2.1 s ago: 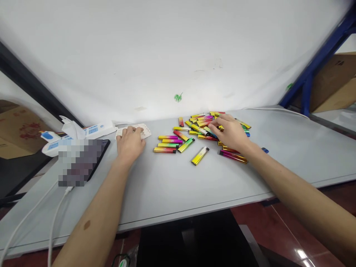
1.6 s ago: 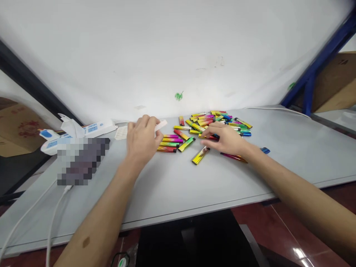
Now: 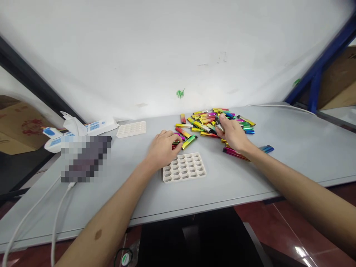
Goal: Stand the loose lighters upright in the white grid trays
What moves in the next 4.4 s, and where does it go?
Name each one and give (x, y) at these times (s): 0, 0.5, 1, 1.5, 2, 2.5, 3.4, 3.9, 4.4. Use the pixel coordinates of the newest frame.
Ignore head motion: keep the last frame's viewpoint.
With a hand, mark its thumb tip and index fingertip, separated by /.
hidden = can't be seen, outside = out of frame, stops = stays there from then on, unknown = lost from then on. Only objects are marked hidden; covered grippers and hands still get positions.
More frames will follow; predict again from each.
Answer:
silver and gold lighter: (220, 128) (219, 128) (216, 126) (213, 124) (167, 144) (167, 150) (165, 153) stops
red and gold lighter: hidden hidden hidden (171, 148) (167, 144) (163, 140) (187, 130) (192, 134) (192, 134)
left hand: (180, 143)/(181, 145) (180, 143)/(181, 144) (179, 144)/(181, 143) (166, 147)/(173, 149) (172, 150)/(174, 150) (163, 143)/(170, 142) (173, 138)/(174, 132) (173, 146)/(172, 143) (172, 145)/(171, 144)
right hand: (216, 114)/(228, 130) (219, 120)/(228, 133) (215, 118)/(227, 132) (213, 118)/(213, 134) (164, 142)/(174, 144) (164, 152)/(169, 150) (183, 123)/(186, 126) (188, 116)/(190, 124) (190, 117)/(194, 139)

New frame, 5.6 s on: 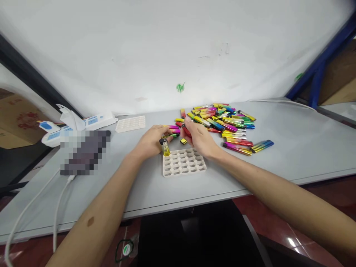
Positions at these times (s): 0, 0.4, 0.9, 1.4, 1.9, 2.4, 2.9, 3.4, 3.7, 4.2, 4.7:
red and gold lighter: (186, 130) (177, 139) (174, 144) stops
green and gold lighter: (172, 136) (170, 135) (172, 133) (174, 130) (177, 125) (192, 122) (187, 126) (190, 125) (193, 121) (192, 129) (191, 130)
left hand: (173, 137)/(174, 138) (169, 145)/(172, 141) (173, 147)/(174, 139) (172, 135)/(176, 131) (174, 128)/(176, 123) (170, 136)/(169, 131) (167, 142)/(171, 132) (167, 140)/(172, 132) (169, 136)/(171, 136) (166, 138)/(169, 140) (167, 134)/(167, 137)
right hand: (184, 117)/(185, 139) (171, 137)/(175, 135) (168, 149)/(174, 141) (179, 128)/(180, 128) (180, 128)/(182, 125) (183, 121)/(186, 128) (177, 125)/(183, 126) (181, 122)/(185, 130) (186, 117)/(191, 129) (189, 115)/(197, 137) (187, 117)/(196, 139)

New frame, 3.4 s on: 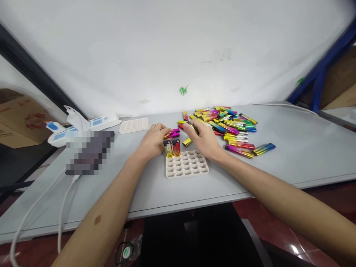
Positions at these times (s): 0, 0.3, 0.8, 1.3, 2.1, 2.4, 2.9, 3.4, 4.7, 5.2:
green and gold lighter: (193, 127) (196, 123) (194, 131) (193, 132) (190, 132) (186, 138) (184, 147) stops
magenta and gold lighter: (174, 131) (174, 131) (174, 131) (171, 132) (170, 128) (171, 131) (172, 133) (174, 133) (195, 121) (194, 131)
left hand: (170, 142)/(174, 134) (171, 137)/(173, 138) (168, 139)/(171, 142) (169, 136)/(170, 138) (171, 136)/(169, 133) (172, 140)/(171, 137) (172, 144)/(171, 138) (174, 145)/(173, 139) (172, 137)/(172, 132) (170, 139)/(170, 134)
right hand: (184, 124)/(187, 132) (189, 119)/(193, 131) (192, 117)/(200, 139) (190, 119)/(198, 141) (188, 123)/(187, 139) (179, 130)/(187, 139) (177, 134)/(183, 138) (181, 129)/(185, 141) (190, 121)/(192, 125) (190, 121)/(195, 138)

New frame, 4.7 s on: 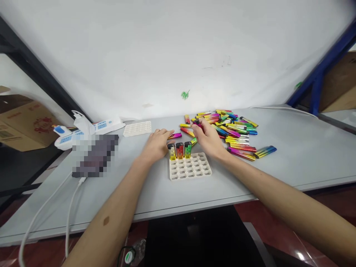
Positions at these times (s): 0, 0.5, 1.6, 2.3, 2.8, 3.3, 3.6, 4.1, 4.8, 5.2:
magenta and gold lighter: (198, 125) (197, 134) (197, 133) (196, 148) stops
magenta and gold lighter: (175, 136) (174, 134) (171, 132) (168, 135) (170, 134) (171, 134) (174, 134) (179, 135) (209, 123) (202, 130)
green and gold lighter: (194, 141) (194, 141) (194, 141) (194, 141) (194, 141) (194, 141) (194, 141) (194, 141) (194, 141) (182, 140)
left hand: (174, 140)/(175, 135) (173, 141)/(173, 137) (173, 137)/(170, 135) (173, 133)/(166, 140) (177, 132)/(168, 140) (172, 144)/(172, 136) (174, 141)/(176, 140) (182, 139)/(183, 141) (181, 150)/(189, 144) (166, 137)/(172, 140)
right hand: (193, 124)/(195, 129) (193, 124)/(198, 141) (196, 122)/(192, 131) (184, 133)/(194, 141) (185, 133)/(192, 140) (191, 138)/(193, 140) (192, 131)/(189, 134) (185, 137)/(183, 134) (208, 107)/(206, 117) (199, 119)/(203, 133)

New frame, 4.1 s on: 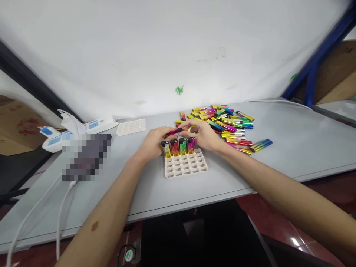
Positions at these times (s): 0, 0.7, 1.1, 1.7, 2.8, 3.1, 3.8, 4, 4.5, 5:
magenta and gold lighter: (174, 132) (204, 118) (197, 126) (194, 127) (196, 141) (196, 141) (198, 144) stops
magenta and gold lighter: (240, 149) (240, 149) (240, 149) (240, 149) (240, 149) (240, 149) (240, 149) (235, 146) (205, 121) (203, 129)
green and gold lighter: hidden (192, 136) (173, 138) (171, 137) (167, 129) (169, 128) (169, 131) stops
left hand: (177, 136)/(178, 138) (177, 148)/(184, 141) (161, 135)/(167, 138) (169, 144)/(170, 137) (166, 133)/(168, 132) (166, 136)/(169, 132) (169, 137)/(168, 133) (168, 139)/(165, 133) (169, 138)/(166, 133) (170, 139)/(174, 131)
right hand: (179, 134)/(177, 131) (202, 102)/(201, 112) (193, 114)/(198, 130) (190, 116)/(194, 133) (189, 130)/(194, 136) (198, 142)/(197, 136) (225, 143)/(227, 142) (231, 148)/(231, 146) (199, 128)/(198, 126) (198, 117)/(206, 133)

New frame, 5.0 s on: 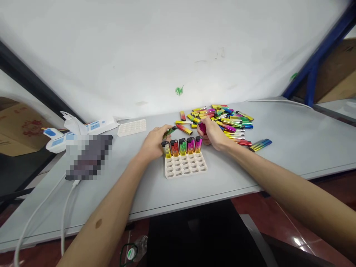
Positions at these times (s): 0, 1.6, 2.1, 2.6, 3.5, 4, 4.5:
magenta and gold lighter: (202, 129) (171, 146) (167, 153) stops
green and gold lighter: (170, 131) (171, 135) (172, 135) (183, 130) (205, 122) (201, 121) (202, 124)
left hand: (170, 139)/(174, 131) (172, 146)/(174, 140) (174, 148)/(171, 142) unknown
right hand: (198, 117)/(206, 133) (171, 144)/(173, 135) (168, 157)/(168, 148) (179, 123)/(182, 130) (199, 110)/(201, 115) (197, 110)/(197, 124) (200, 115)/(202, 128)

